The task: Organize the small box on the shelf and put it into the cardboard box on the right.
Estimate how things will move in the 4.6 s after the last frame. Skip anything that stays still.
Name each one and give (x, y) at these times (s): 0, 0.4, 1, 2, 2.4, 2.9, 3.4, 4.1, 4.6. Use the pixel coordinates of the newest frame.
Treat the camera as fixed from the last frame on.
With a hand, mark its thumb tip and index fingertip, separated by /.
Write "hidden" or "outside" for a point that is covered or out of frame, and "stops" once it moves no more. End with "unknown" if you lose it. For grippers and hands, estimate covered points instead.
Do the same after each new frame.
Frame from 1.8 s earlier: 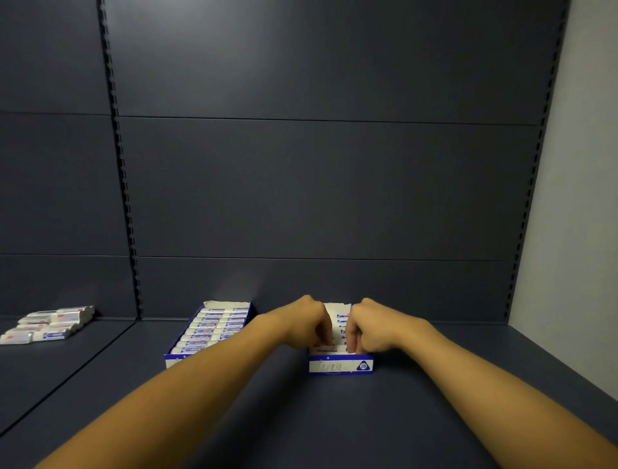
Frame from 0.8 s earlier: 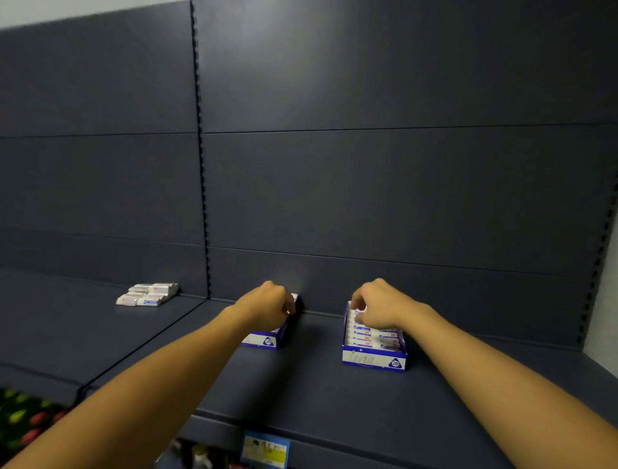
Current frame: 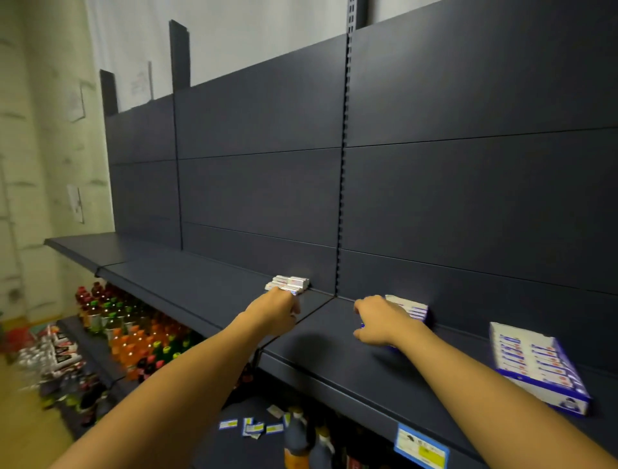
small white and blue eraser box: hidden hidden hidden (297, 283) (297, 283) (297, 283) (297, 285) (297, 280) (310, 276)
left hand: (288, 315)/(296, 313) (243, 305)/(255, 300) (236, 299)/(246, 294) (272, 272)/(278, 271) (275, 276)/(281, 275) (274, 274)/(279, 272) (269, 275)/(280, 272) (273, 275)/(273, 272) (284, 276)/(287, 270)
right hand: (358, 329)/(360, 313) (307, 317)/(309, 305) (289, 303)/(290, 296) (297, 280)/(297, 271) (296, 281)/(297, 276) (295, 282)/(297, 275) (296, 283)/(297, 280) (294, 278)/(296, 276) (305, 275)/(309, 273)

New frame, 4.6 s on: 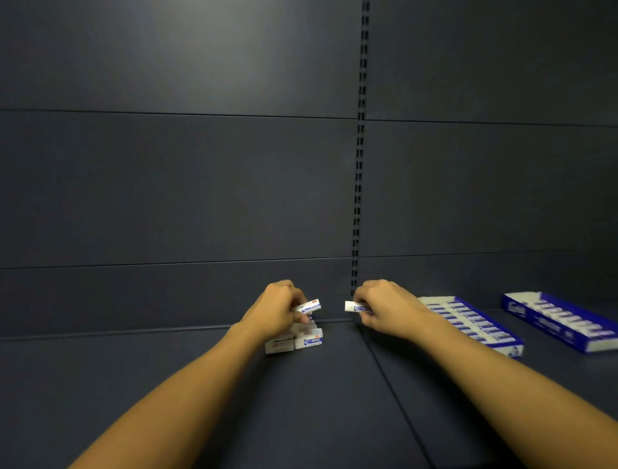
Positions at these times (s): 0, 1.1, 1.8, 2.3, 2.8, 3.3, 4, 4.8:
small white and blue eraser box: (308, 307) (534, 357) outside (583, 307) (549, 293) (531, 288) (523, 299) (528, 302)
small white and blue eraser box: (356, 307) outside outside outside (599, 299) (553, 287) (542, 294) (548, 291)
left hand: (307, 319)/(304, 308) (531, 364)/(523, 355) outside/(613, 344) (582, 312)/(577, 300) (549, 295)/(543, 286) (525, 288)/(525, 284) (519, 297)/(515, 293) (520, 296)/(516, 296)
right hand: (362, 308)/(360, 304) outside outside outside (600, 305)/(594, 295) (555, 292)/(551, 283) (541, 298)/(540, 290) (547, 294)/(543, 286)

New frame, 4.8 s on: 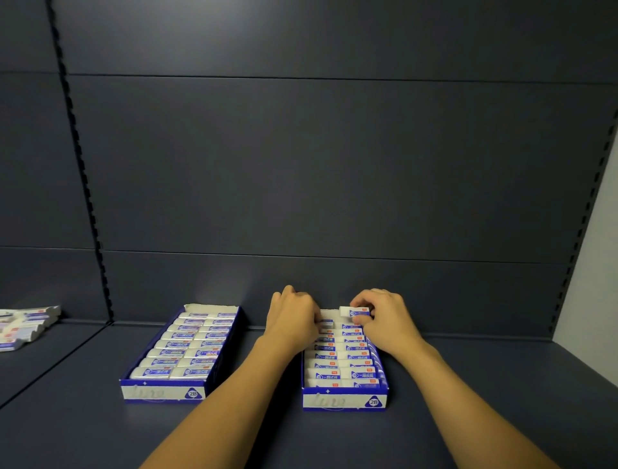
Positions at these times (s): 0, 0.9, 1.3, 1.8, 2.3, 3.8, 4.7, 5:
small white and blue eraser box: (354, 311) (347, 319) (342, 321) (343, 323) hidden hidden hidden hidden
left hand: (316, 315)/(320, 313) (283, 311)/(294, 294) (284, 313)/(294, 296) (281, 315)/(289, 301) (201, 316)/(212, 299) outside outside outside
right hand: (352, 316)/(354, 304) (346, 320)/(344, 306) (344, 324)/(343, 313) (348, 318)/(346, 305) (293, 309)/(287, 288) outside (30, 310)/(27, 302) (36, 310)/(30, 305)

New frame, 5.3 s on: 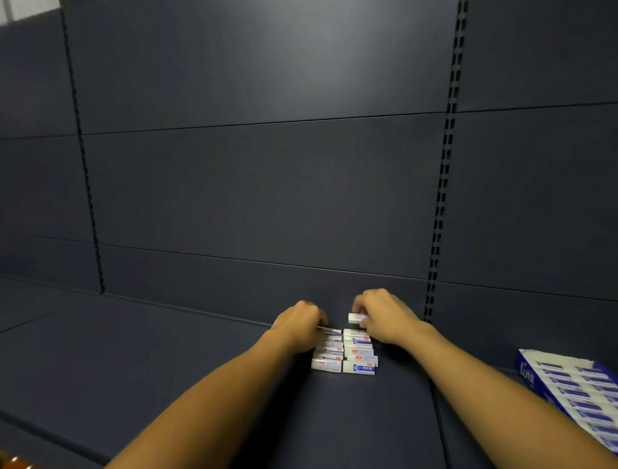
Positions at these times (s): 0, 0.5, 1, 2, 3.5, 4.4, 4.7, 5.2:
small white and blue eraser box: (329, 331) (337, 332) (338, 337) (432, 353) outside outside outside outside
small white and blue eraser box: (357, 318) (376, 300) (388, 308) (516, 370) outside outside outside outside
left hand: (320, 328)/(324, 325) (330, 333)/(335, 330) (327, 344)/(331, 340) (422, 372)/(427, 353) outside outside outside outside
right hand: (365, 320)/(356, 312) (381, 302)/(374, 292) (393, 313)/(385, 300) (532, 380)/(516, 360) outside outside outside outside

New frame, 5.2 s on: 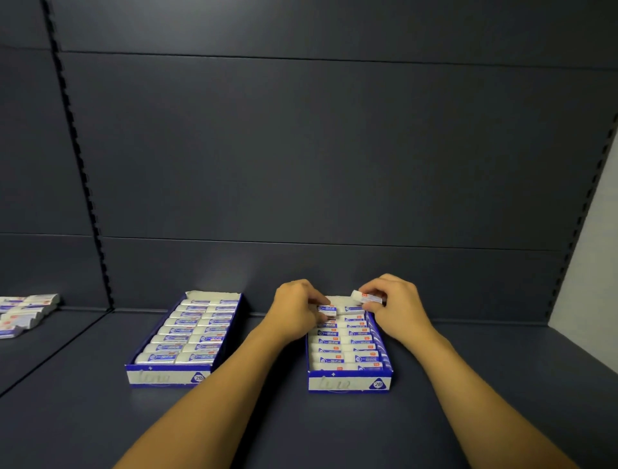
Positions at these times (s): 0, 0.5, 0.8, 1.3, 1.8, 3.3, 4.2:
small white and blue eraser box: (366, 298) (367, 299) (366, 299) (351, 310) (345, 312) hidden hidden
left hand: (328, 313)/(330, 299) (328, 316)/(327, 303) (320, 307)/(324, 306) (291, 293)/(298, 287) (284, 305)/(291, 294) (84, 334)/(94, 333) outside
right hand: (363, 302)/(361, 291) (364, 303)/(364, 291) (361, 303)/(361, 291) (350, 313)/(345, 301) (349, 315)/(347, 307) (253, 313)/(245, 300) outside

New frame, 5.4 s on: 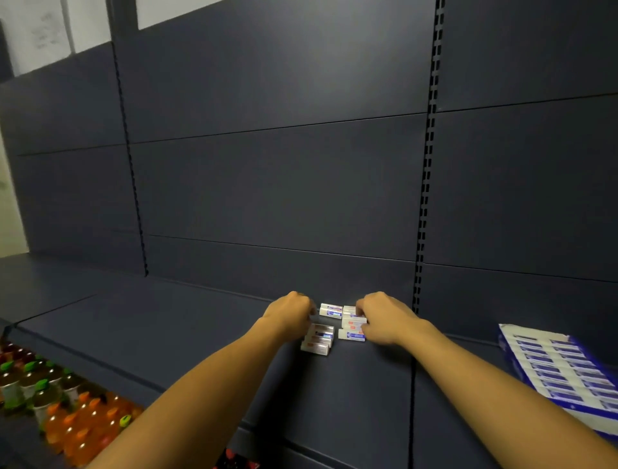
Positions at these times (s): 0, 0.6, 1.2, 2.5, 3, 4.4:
small white and blue eraser box: (323, 329) (322, 324) (295, 309) (339, 316) (406, 338) outside
small white and blue eraser box: (321, 336) (321, 336) (320, 334) (386, 328) (476, 370) outside
left hand: (305, 319)/(312, 311) (318, 322)/(325, 320) (289, 305)/(298, 304) (340, 319)/(343, 308) (400, 340)/(405, 333) outside
right hand: (372, 323)/(363, 317) (367, 323)/(361, 316) (328, 331)/(322, 328) (392, 333)/(388, 326) (485, 377)/(484, 368) outside

